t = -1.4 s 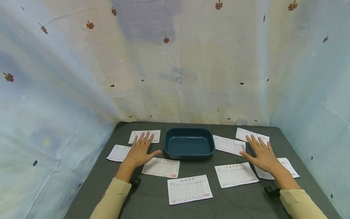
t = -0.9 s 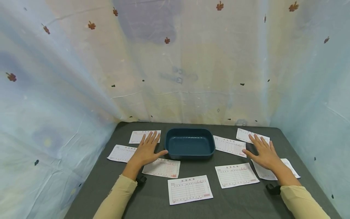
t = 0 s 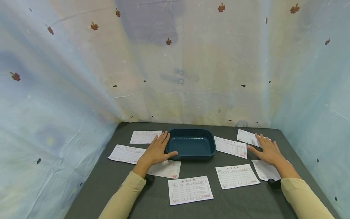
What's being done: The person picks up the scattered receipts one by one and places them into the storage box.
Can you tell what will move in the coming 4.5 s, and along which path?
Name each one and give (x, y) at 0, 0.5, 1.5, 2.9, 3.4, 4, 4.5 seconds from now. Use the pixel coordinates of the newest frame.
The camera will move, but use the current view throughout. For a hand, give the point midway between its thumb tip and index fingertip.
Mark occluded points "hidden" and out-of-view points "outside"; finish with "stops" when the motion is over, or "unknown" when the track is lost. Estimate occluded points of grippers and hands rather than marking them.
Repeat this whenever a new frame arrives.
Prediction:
right hand: (251, 141) (255, 141) (265, 144) (266, 146) (263, 146) (263, 143) (265, 142)

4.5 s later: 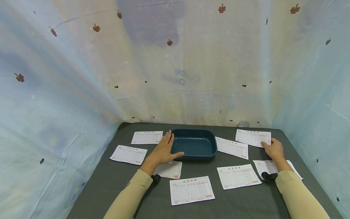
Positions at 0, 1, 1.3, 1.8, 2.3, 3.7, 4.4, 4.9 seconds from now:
white paper receipt: (253, 138) (250, 134) (246, 132) (237, 130) (222, 134) (195, 140) (192, 145) (193, 146)
right hand: (266, 142) (264, 137) (259, 136) (249, 134) (233, 137) (204, 142) (200, 146) (204, 143)

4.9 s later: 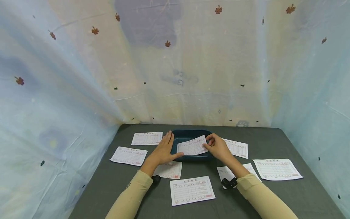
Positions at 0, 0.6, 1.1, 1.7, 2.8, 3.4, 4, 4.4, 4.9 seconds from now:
right hand: (203, 143) (214, 141) (229, 143) (242, 148) (244, 150) (242, 152) (247, 150) (249, 149) (250, 147)

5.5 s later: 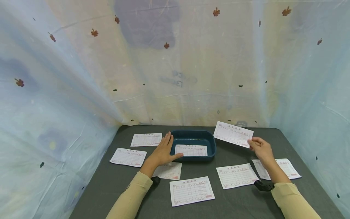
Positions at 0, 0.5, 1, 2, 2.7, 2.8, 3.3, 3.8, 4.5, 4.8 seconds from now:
white paper receipt: (233, 134) (229, 132) (216, 136) (198, 139) (190, 141) (190, 142) (190, 146) (191, 147) (189, 150) (189, 150)
right hand: (247, 141) (243, 138) (230, 140) (211, 141) (203, 143) (202, 143) (202, 145) (204, 144) (209, 145) (219, 146)

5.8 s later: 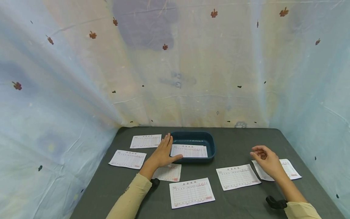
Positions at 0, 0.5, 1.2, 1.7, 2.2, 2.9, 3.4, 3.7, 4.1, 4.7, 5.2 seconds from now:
white paper receipt: (285, 168) (285, 168) (275, 170) (275, 170) (274, 170) (273, 167) (271, 167) (271, 161) (266, 151) (249, 145) (234, 142)
right hand: (250, 152) (266, 156) (284, 165) (286, 170) (287, 172) (293, 169) (292, 167) (293, 163) (287, 156) (268, 149) (252, 145)

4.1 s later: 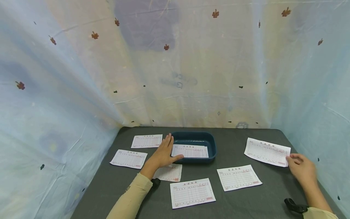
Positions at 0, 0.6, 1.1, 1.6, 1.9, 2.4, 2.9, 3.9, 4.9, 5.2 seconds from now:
white paper receipt: (267, 152) (250, 145) (236, 142) (220, 143) (212, 144) (203, 144) (197, 145) (192, 148) (191, 151) (191, 151)
right hand: (289, 157) (270, 150) (254, 146) (236, 145) (228, 144) (218, 144) (211, 144) (204, 147) (216, 147) (224, 150)

